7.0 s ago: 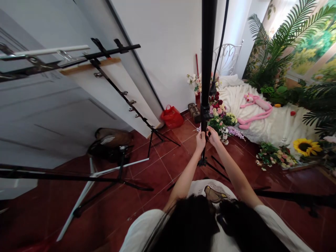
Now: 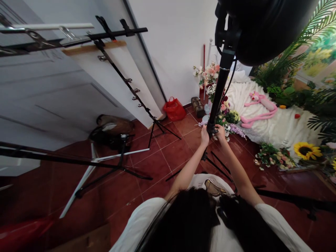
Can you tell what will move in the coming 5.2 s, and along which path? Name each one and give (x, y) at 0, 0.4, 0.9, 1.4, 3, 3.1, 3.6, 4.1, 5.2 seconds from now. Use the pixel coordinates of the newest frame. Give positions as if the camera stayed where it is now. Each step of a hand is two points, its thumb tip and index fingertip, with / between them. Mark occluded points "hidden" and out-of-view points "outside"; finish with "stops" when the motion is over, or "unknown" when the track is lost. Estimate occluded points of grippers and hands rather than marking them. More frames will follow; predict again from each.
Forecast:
black light stand with dome reflector lamp: (215, 111) (213, 112) (214, 134) stops
black light stand with red-striped LED lamp: (311, 205) (311, 205) (311, 205) (311, 205) outside outside outside outside outside
left hand: (203, 124)/(210, 129) (204, 131)/(209, 131) (217, 152)/(221, 154) (293, 183)/(294, 188) (316, 196)/(319, 204) (318, 205)/(319, 205) (330, 212)/(322, 209) outside unknown

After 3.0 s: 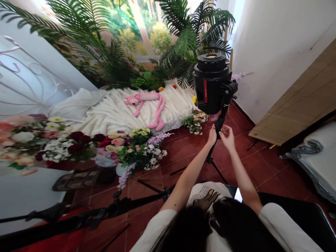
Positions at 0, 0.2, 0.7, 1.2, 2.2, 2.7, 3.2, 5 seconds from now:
black light stand with dome reflector lamp: (100, 214) (100, 214) (100, 214) (100, 214) (100, 214) (100, 214) (100, 214) (40, 215)
black light stand with red-striped LED lamp: (223, 115) (222, 116) (222, 116) (225, 106) (225, 103) (226, 103) (226, 103) (213, 140)
left hand: (215, 125)/(219, 127) (218, 130)/(219, 127) (222, 127)/(221, 128) (226, 117)/(224, 118) unknown
right hand: (220, 133)/(223, 127) (219, 133)/(222, 128) (221, 139)/(224, 134) (222, 137)/(222, 135) (223, 134)/(221, 141) (223, 133)/(221, 141) (224, 134)/(221, 141) (118, 193)/(114, 193)

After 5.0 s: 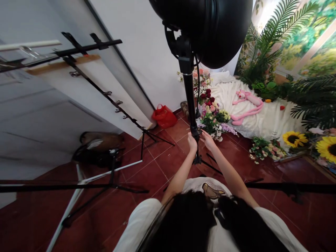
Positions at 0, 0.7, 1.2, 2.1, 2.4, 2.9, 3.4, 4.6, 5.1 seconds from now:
right hand: (201, 133)/(200, 131) (200, 132)/(201, 132) (205, 133)/(202, 133) (205, 139)/(204, 133) (206, 134)/(203, 130) (202, 131)/(199, 130) (200, 130)/(200, 129) (198, 128)/(201, 129) (197, 129)/(199, 130)

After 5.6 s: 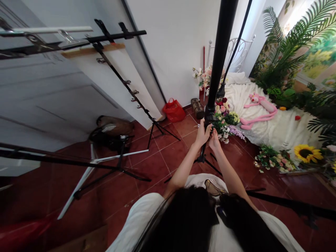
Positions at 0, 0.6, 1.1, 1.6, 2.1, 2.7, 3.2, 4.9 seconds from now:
black light stand with dome reflector lamp: (210, 110) (210, 111) (209, 112) (206, 136) stops
black light stand with red-striped LED lamp: (310, 211) (310, 211) (310, 211) (310, 211) (310, 211) outside outside outside
left hand: (210, 124)/(209, 122) (211, 126)/(209, 124) (208, 135)/(206, 129) (209, 151)/(207, 148) (276, 182)/(278, 188) (324, 210)/(315, 214) (324, 210)/(315, 215) (316, 198)/(312, 207)
right hand: (212, 130)/(212, 129) (211, 129)/(212, 130) (212, 132)/(213, 131) (249, 164)/(247, 161) (290, 214)/(293, 210) (309, 224)/(312, 222) (307, 217)/(309, 223) (322, 202)/outside

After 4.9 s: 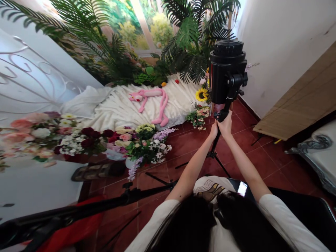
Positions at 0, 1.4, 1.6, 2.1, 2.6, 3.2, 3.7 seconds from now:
left hand: (217, 117)/(222, 122) (218, 119)/(224, 124) (219, 120)/(224, 124) (219, 119)/(224, 125) (219, 119)/(225, 124) (219, 119)/(224, 125) (215, 128)/(217, 130)
right hand: (218, 118)/(224, 110) (226, 139)/(223, 135) (227, 137)/(224, 133) (234, 133)/(228, 130) (225, 137)/(221, 133) (229, 133)/(224, 130) (228, 133)/(222, 133)

